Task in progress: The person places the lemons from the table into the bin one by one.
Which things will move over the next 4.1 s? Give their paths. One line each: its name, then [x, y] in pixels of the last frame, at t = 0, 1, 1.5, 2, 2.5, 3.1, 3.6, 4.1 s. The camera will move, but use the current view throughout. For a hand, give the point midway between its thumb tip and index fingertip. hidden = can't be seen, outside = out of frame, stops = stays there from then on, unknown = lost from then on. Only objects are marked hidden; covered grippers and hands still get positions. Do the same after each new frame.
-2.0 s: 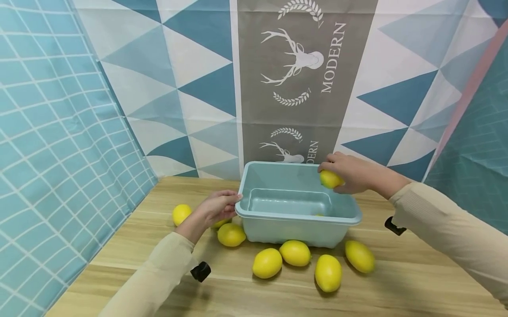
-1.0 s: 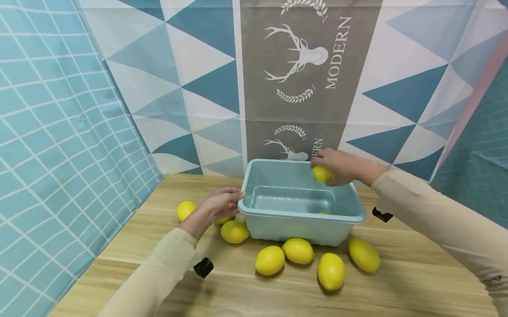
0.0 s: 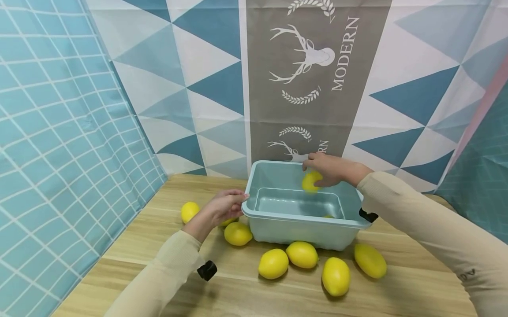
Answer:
yellow lemon: [311, 181] [323, 210] stops
right hand: [306, 180] [321, 193] [327, 200] [340, 208] [363, 211] [381, 225] [371, 245] [358, 255]

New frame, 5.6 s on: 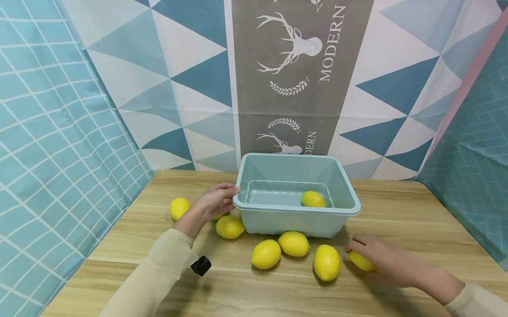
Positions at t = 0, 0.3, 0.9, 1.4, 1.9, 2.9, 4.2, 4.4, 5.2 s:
yellow lemon: [363, 259] [364, 257] [362, 253] [361, 251] [361, 242] [351, 220] [338, 186] [334, 182] [322, 173]
right hand: [353, 268] [355, 265] [354, 262] [351, 260] [351, 250] [343, 224] [332, 191] [329, 186] [314, 175]

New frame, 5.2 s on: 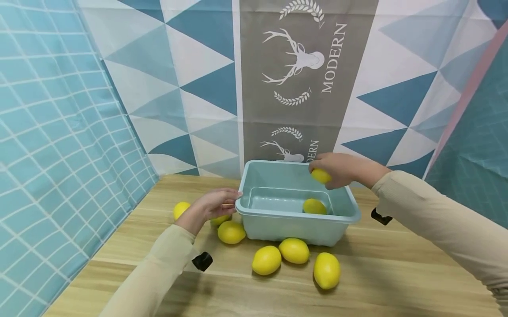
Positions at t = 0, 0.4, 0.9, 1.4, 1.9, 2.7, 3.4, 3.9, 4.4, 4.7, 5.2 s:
yellow lemon: [321, 175] [308, 174] [297, 178] [295, 181] [311, 199] stops
right hand: [316, 181] [303, 181] [293, 183] [291, 187] [290, 188] [305, 194] [312, 206] [313, 226] [313, 249] [316, 264] [322, 275]

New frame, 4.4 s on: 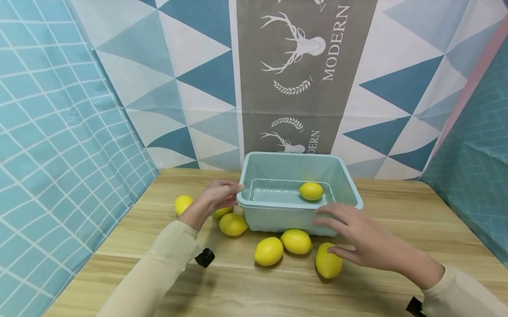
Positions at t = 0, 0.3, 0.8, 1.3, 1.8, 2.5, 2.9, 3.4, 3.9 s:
yellow lemon: [329, 261] [329, 261] [329, 261] [330, 263] [332, 265] [335, 263] [338, 262] [340, 260] [341, 258]
right hand: [315, 241] [318, 256] [324, 267] [322, 274] [321, 276] [327, 273] [330, 272] [331, 271] [333, 268]

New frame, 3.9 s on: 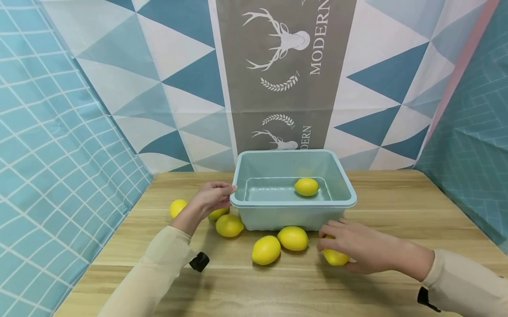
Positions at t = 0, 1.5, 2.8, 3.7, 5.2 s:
yellow lemon: [336, 253] [327, 228] [310, 181] [306, 165] [296, 167]
right hand: [328, 264] [318, 236] [303, 190] [300, 173] [288, 174]

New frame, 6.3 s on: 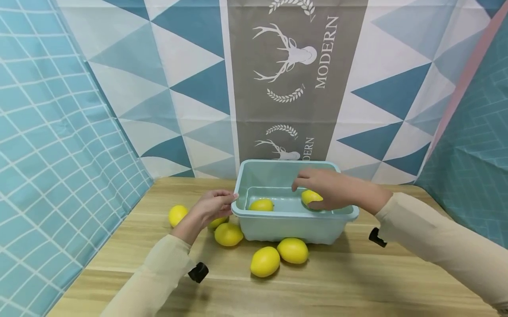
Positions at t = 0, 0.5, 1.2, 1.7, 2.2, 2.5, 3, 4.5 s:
yellow lemon: [293, 251] [293, 251] [293, 251] [293, 251] [292, 251] [292, 253] [300, 263] [314, 267]
right hand: [297, 201] [291, 213] [289, 239] [285, 261] [281, 264] [282, 264] [289, 271] [306, 275]

